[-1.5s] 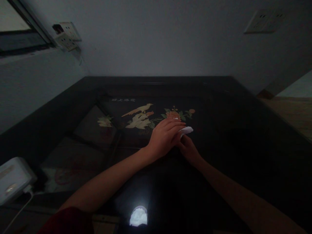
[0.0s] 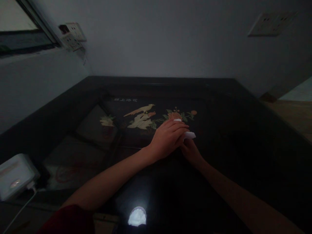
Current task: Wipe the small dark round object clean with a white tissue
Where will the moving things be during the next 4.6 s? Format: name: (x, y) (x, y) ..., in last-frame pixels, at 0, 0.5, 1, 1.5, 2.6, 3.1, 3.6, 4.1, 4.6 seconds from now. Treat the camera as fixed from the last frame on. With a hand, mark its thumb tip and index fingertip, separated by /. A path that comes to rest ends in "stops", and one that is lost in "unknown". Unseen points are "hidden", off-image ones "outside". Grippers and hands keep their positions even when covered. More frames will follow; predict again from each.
white tissue: (189, 135) (177, 129) (171, 124) (186, 132) (171, 124) (186, 132) (170, 125) (178, 129) (178, 131)
left hand: (184, 134)/(190, 131) (174, 122)/(180, 125) (170, 120)/(175, 124) (182, 132)/(187, 130) (170, 121)/(173, 127) (181, 131)/(187, 130) (169, 121)/(174, 125) (174, 125)/(177, 131) (175, 127)/(180, 130)
right hand: (173, 140)/(176, 144) (175, 141)/(172, 132) (177, 142)/(172, 131) (173, 142)/(174, 140) (176, 142)/(171, 130) (174, 141)/(173, 139) (177, 141)/(172, 130) (176, 143)/(172, 134) (175, 141)/(171, 134)

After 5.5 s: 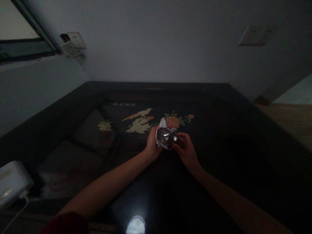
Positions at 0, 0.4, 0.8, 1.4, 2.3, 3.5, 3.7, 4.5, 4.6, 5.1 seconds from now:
white tissue: (160, 128) (163, 131) (175, 137) (175, 136) (178, 134) (176, 134) (183, 137) (165, 130) (166, 129) (184, 138)
small dark glossy round object: (167, 138) (171, 136) (180, 140) (180, 140) hidden hidden hidden (171, 138) (171, 139) hidden
left hand: (161, 125)/(168, 126) (159, 123)/(165, 125) (172, 134)/(180, 129) (171, 134)/(180, 128) (174, 134)/(181, 129) (172, 130)/(178, 130) (178, 138)/(184, 134) (166, 124)/(175, 128) (166, 125)/(172, 129) (178, 138)/(184, 137)
right hand: (171, 144)/(177, 136) (174, 140)/(173, 137) (173, 142)/(170, 135) (174, 144)/(172, 133) (172, 144)/(169, 141) (172, 145)/(168, 140) (170, 145)/(171, 147) (172, 146)/(167, 136) (172, 147)/(167, 136) (170, 145)/(170, 147)

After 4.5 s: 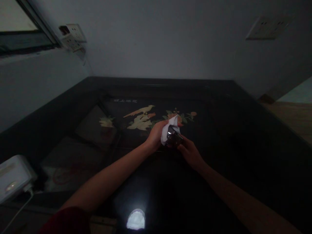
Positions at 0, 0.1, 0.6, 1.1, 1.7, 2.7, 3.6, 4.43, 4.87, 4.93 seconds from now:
white tissue: (168, 127) (169, 126) (187, 136) (182, 134) (167, 126) (183, 136) (174, 128) (168, 124) (165, 122) (164, 122)
small dark glossy round object: (174, 136) (174, 136) hidden hidden (174, 136) hidden (178, 139) (171, 128) (170, 131) (170, 131)
left hand: (169, 121)/(178, 125) (169, 122)/(175, 126) (181, 136)/(187, 135) (179, 129)/(184, 133) (168, 121)/(173, 124) (178, 134)/(186, 133) (172, 123)/(176, 128) unknown
right hand: (175, 144)/(170, 133) (175, 144)/(170, 134) (173, 143)/(172, 145) (174, 143)/(170, 139) (176, 144)/(169, 136) (174, 143)/(171, 140) (177, 143)/(170, 137) (173, 136)/(167, 129) stops

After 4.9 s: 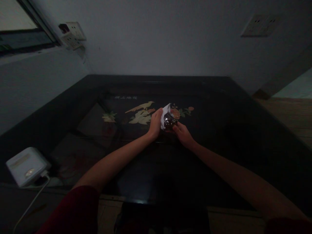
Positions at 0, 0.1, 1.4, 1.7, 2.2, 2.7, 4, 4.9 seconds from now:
white tissue: (165, 114) (164, 114) hidden (176, 118) (169, 116) hidden hidden hidden

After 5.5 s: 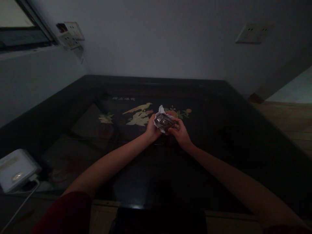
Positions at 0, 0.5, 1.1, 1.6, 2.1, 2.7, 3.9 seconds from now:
white tissue: (159, 116) (160, 116) (169, 121) (170, 121) (172, 121) (162, 114) (162, 115)
small dark glossy round object: (165, 122) (168, 121) (175, 124) hidden hidden (168, 121) (168, 122)
left hand: (160, 112)/(166, 113) (157, 109)/(162, 112) (169, 117)/(172, 115) (170, 118)/(174, 117) (171, 117)/(175, 114) (164, 108)/(168, 112) (163, 108)/(172, 112)
right hand: (167, 129)/(172, 121) (170, 124)/(168, 123) (169, 128)/(165, 121) (172, 124)/(167, 121) (173, 123)/(168, 122) (172, 126)/(167, 120) (172, 127)/(166, 123)

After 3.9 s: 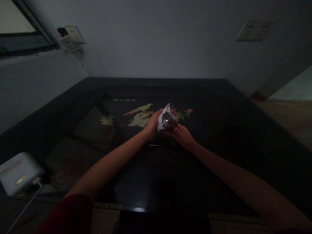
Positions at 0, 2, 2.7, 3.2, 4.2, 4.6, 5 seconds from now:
white tissue: (163, 116) hidden (174, 121) (173, 121) (172, 119) (168, 117) (165, 116)

